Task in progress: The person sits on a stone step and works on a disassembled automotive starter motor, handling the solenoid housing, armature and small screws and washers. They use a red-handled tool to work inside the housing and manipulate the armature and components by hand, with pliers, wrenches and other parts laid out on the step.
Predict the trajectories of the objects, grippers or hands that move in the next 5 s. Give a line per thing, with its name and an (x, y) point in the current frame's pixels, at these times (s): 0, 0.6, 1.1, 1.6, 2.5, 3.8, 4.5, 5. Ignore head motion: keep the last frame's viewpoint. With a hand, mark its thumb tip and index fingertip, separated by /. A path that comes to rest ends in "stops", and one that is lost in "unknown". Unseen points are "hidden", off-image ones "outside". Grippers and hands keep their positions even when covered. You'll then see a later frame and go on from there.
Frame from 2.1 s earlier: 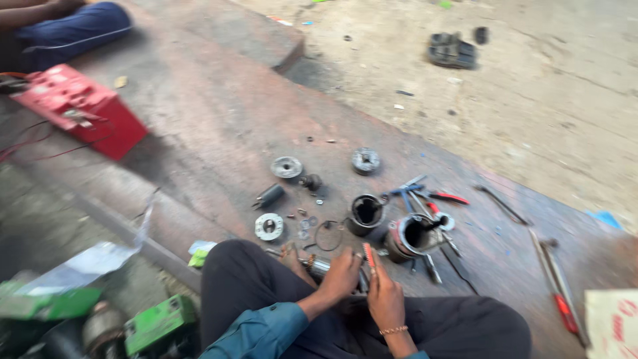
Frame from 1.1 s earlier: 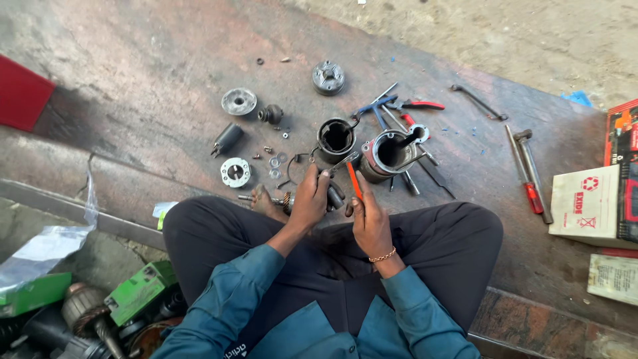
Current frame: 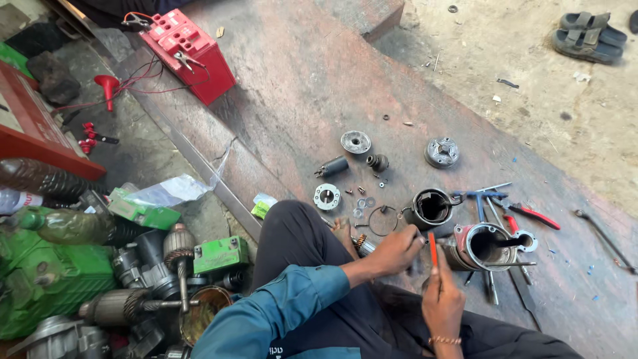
metal solenoid plunger with link: (414, 261) (415, 264) (414, 261) (422, 266) (420, 258) (414, 246) (423, 263) (403, 234)
left hand: (423, 241)/(417, 241) (427, 248)/(418, 245) (421, 247)/(410, 244) (430, 247)/(422, 243) (428, 244)/(416, 239) (423, 229)/(415, 225) (429, 241)/(425, 232) (399, 214)/(402, 220)
right hand: (435, 267)/(438, 245) (436, 266)/(439, 245) (429, 259)/(434, 238) (434, 264)/(439, 240) (427, 268)/(439, 240) (432, 264)/(439, 241) (430, 266)/(440, 261) (435, 261)/(439, 259)

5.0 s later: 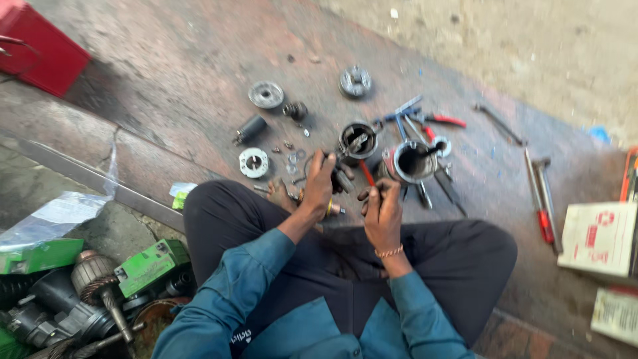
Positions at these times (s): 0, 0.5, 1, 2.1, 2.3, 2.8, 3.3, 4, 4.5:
flat red-orange hand tool: (369, 177) (364, 177) (375, 180) (368, 190) (372, 195) (388, 199) (390, 186) (382, 172) (389, 172)
metal solenoid plunger with link: (341, 175) (353, 183) (358, 183) (353, 197) (353, 201) (342, 189) (353, 180) (365, 179) (372, 186)
left hand: (332, 157)/(336, 161) (344, 164)/(347, 163) (361, 169)/(359, 169) (354, 181)/(344, 178) (354, 181)/(353, 177) (346, 171)/(351, 176) (355, 165)/(362, 170) (357, 160)/(362, 167) (377, 181)/(376, 169)
right hand: (374, 189)/(377, 186) (371, 190)/(370, 177) (377, 189)/(378, 181) (366, 198)/(373, 195) (367, 197)/(373, 193) (382, 194)/(385, 192) (387, 187)/(388, 182) (386, 184)/(390, 185) (386, 184)/(392, 191)

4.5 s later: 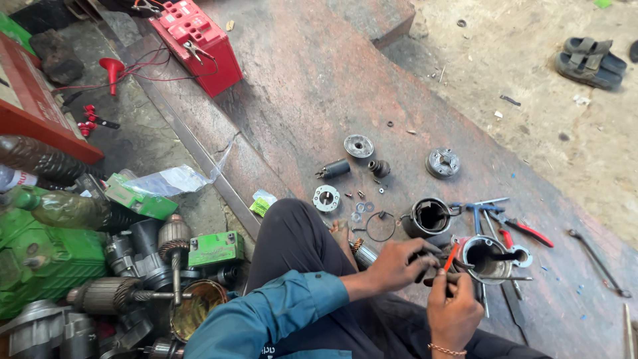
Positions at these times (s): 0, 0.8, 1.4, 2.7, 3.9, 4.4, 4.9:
flat red-orange hand tool: (451, 259) (466, 261) (447, 262) (417, 260) (415, 258) (417, 258) (420, 256)
metal solenoid plunger with link: (429, 265) (434, 279) (410, 253) (402, 243) (400, 246) (404, 246) (406, 247)
left hand: (436, 262)/(439, 251) (438, 279)/(440, 265) (417, 254)/(419, 245) (406, 241)/(408, 236) (402, 242)/(405, 240) (409, 244)/(411, 240) (413, 248)/(415, 246)
right hand: (444, 269)/(447, 280) (456, 270)/(454, 279) (436, 274)/(438, 276) (409, 274)/(423, 252) (406, 273)/(419, 254) (407, 275)/(419, 255) (412, 269)/(427, 248)

